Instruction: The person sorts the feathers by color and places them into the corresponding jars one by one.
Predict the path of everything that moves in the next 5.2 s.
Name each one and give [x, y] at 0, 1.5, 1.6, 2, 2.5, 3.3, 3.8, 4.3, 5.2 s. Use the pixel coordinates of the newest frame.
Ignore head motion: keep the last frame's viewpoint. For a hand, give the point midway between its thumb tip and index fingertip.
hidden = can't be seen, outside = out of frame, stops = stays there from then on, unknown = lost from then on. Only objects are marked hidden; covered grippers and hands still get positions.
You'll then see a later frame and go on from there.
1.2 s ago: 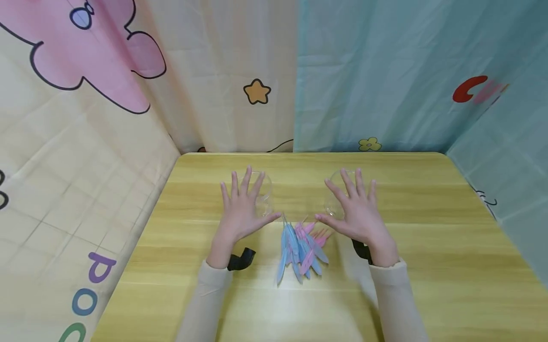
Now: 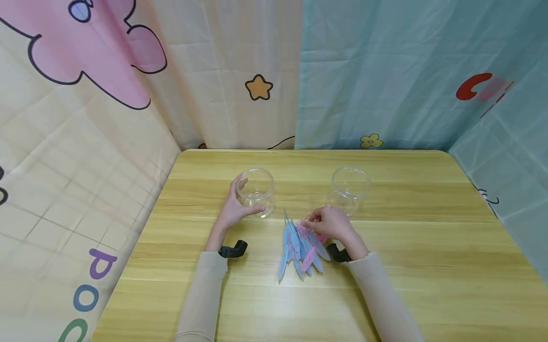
light blue feather: [319, 247] [317, 237] [318, 235] [316, 222] [293, 186] [261, 184] [258, 197] stops
light blue feather: [315, 259] [315, 259] [315, 259] [315, 259] [315, 259] [315, 259] [315, 259] [315, 259] [319, 249]
right hand: [304, 227] [306, 218] [306, 216] [310, 201] [290, 165] [256, 164] [280, 185] [304, 222] [302, 229]

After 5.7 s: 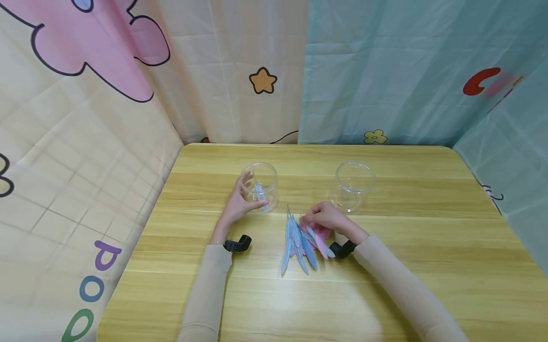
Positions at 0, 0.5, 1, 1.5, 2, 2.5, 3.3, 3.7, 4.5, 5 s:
light blue feather: [320, 243] [310, 225] [287, 188] [267, 167] [263, 190] stops
right hand: [303, 225] [303, 205] [290, 162] [278, 144] [273, 161] [286, 179] [303, 221] [303, 227] [301, 228] [303, 217]

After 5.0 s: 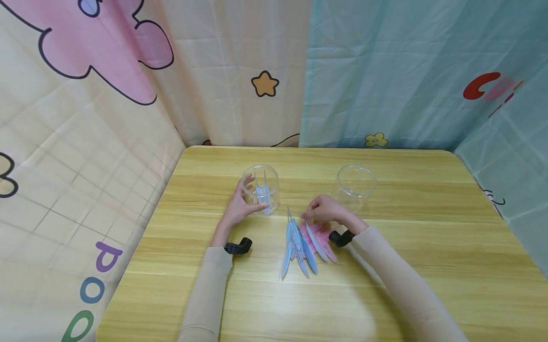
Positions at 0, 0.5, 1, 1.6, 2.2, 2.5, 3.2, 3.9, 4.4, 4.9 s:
pale blue feather: [315, 241] [304, 223] [285, 196] [271, 167] [266, 191] stops
right hand: [304, 220] [300, 201] [288, 173] [283, 149] [273, 165] [280, 169] [293, 213] [298, 230] stops

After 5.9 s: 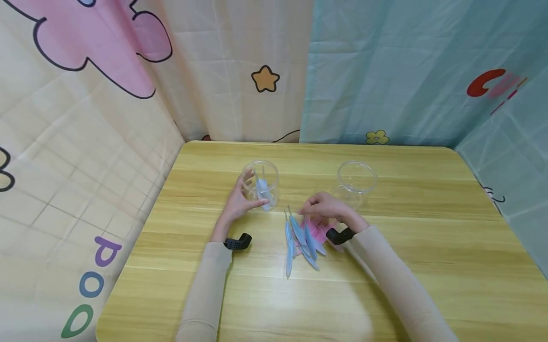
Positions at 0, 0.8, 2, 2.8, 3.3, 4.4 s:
deeper blue feather: [309, 239] [275, 173] [265, 192] stops
right hand: [302, 216] [294, 152] [285, 180] [289, 216] [289, 218] [290, 207]

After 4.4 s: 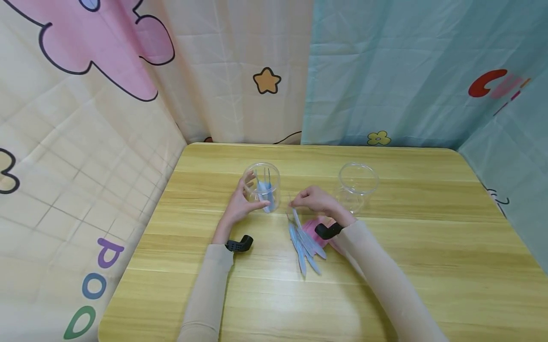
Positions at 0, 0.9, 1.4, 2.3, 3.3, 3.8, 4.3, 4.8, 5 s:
light blue feather: [299, 225] [280, 174] [271, 177] [266, 193] hidden hidden hidden hidden hidden
light blue feather: [314, 246] [314, 246] [314, 246] [314, 246] [314, 246] [314, 244] [315, 243] [313, 238] [310, 235]
right hand: [291, 209] [288, 154] [277, 159] [285, 183] [300, 226] [300, 226] [299, 228] [298, 222] [298, 216]

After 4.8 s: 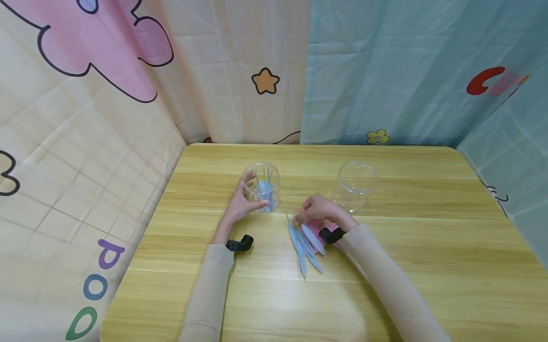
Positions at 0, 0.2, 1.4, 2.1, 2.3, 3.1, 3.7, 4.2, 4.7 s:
light blue feather: [313, 238] [309, 236] [274, 173] [267, 193] [267, 193] hidden hidden hidden hidden
right hand: [298, 223] [297, 217] [282, 153] [281, 167] [285, 178] [295, 226] stops

